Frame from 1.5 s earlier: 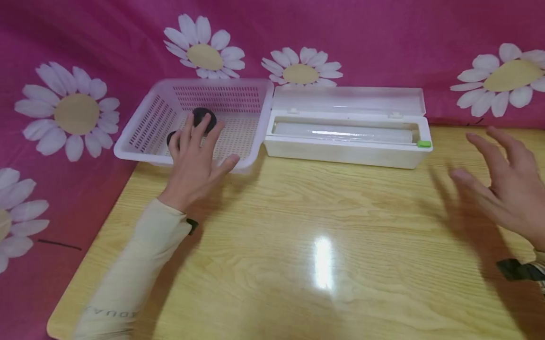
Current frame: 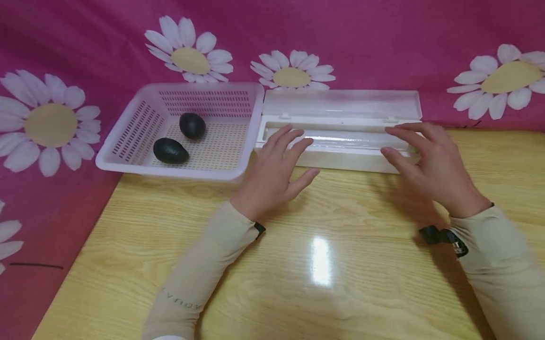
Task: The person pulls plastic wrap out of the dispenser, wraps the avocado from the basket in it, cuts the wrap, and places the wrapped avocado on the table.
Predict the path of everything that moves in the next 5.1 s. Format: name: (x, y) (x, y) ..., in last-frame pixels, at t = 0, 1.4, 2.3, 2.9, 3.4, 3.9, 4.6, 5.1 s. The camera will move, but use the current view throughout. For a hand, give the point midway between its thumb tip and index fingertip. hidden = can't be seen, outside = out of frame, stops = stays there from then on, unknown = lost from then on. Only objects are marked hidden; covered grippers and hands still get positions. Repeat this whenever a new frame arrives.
left hand: (314, 156) (302, 146) (298, 145) (298, 143) (305, 142) (307, 143) (307, 132) (307, 130)
right hand: (383, 145) (369, 149) (372, 148) (376, 144) (376, 142) (376, 140) (380, 134) (384, 132)

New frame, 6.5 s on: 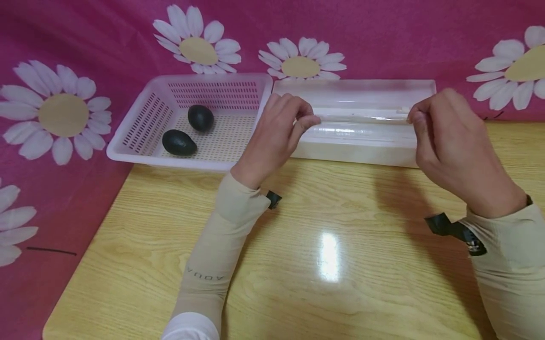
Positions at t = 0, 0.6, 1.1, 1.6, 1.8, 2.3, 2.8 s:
left hand: (316, 123) (301, 115) (288, 114) (286, 113) (286, 112) (280, 107) (274, 105)
right hand: (415, 117) (412, 126) (428, 118) (431, 116) (431, 115) (442, 104) (463, 100)

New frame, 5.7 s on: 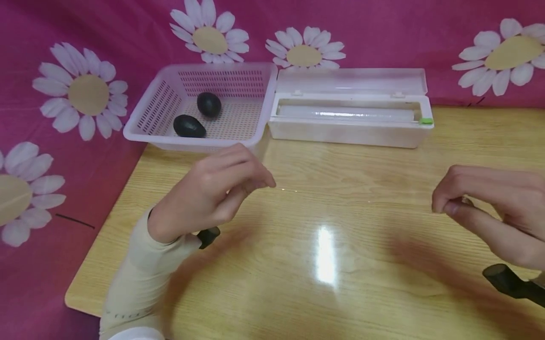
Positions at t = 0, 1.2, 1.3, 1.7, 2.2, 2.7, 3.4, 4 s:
clear plastic wrap sheet: (352, 161) (341, 186) (341, 186) (341, 186) (342, 190) stops
left hand: (271, 184) (286, 239) (286, 239) (286, 239) (283, 243) (295, 218) (301, 192) (299, 191)
right hand: (441, 203) (381, 249) (380, 249) (381, 250) (377, 258) (379, 218) (373, 195) (374, 198)

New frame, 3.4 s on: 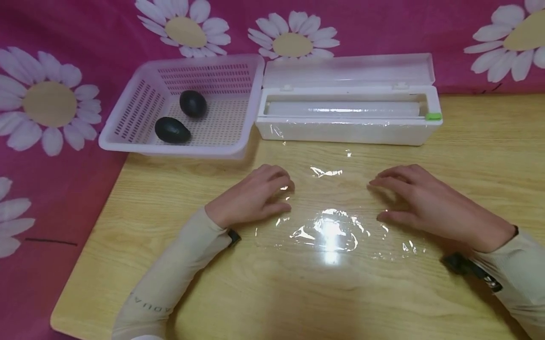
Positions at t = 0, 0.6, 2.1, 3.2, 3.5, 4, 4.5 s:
left hand: (294, 199) (292, 197) (208, 122) (191, 133) (190, 130) (189, 138) (186, 125)

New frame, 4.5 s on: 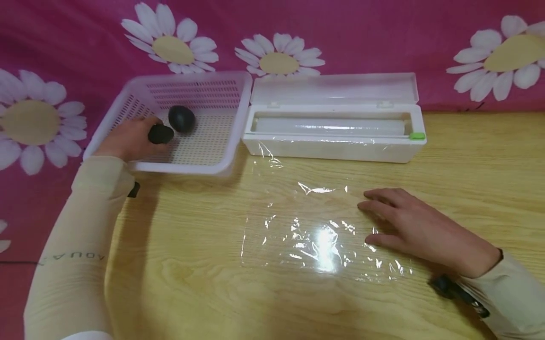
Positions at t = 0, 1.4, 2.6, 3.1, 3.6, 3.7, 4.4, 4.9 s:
dark avocado: (158, 134) (179, 129) (288, 186) (303, 202) (312, 205) (313, 206) (312, 216) (311, 224)
left hand: (174, 138) (194, 129) (299, 187) (316, 204) (324, 207) (325, 208) (320, 215) (318, 221)

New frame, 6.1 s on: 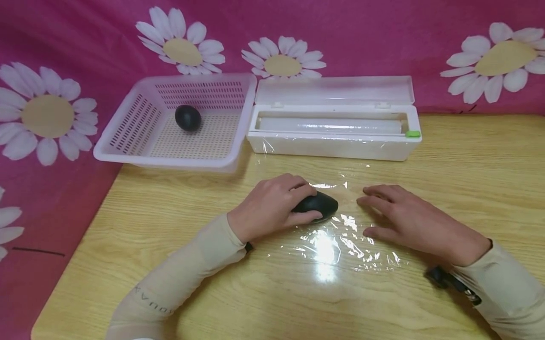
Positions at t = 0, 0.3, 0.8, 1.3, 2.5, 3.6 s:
left hand: (319, 204) (318, 204) (309, 203) (291, 207) (262, 261) (264, 245)
right hand: (360, 214) (360, 214) (360, 214) (360, 214) (378, 255) (376, 250)

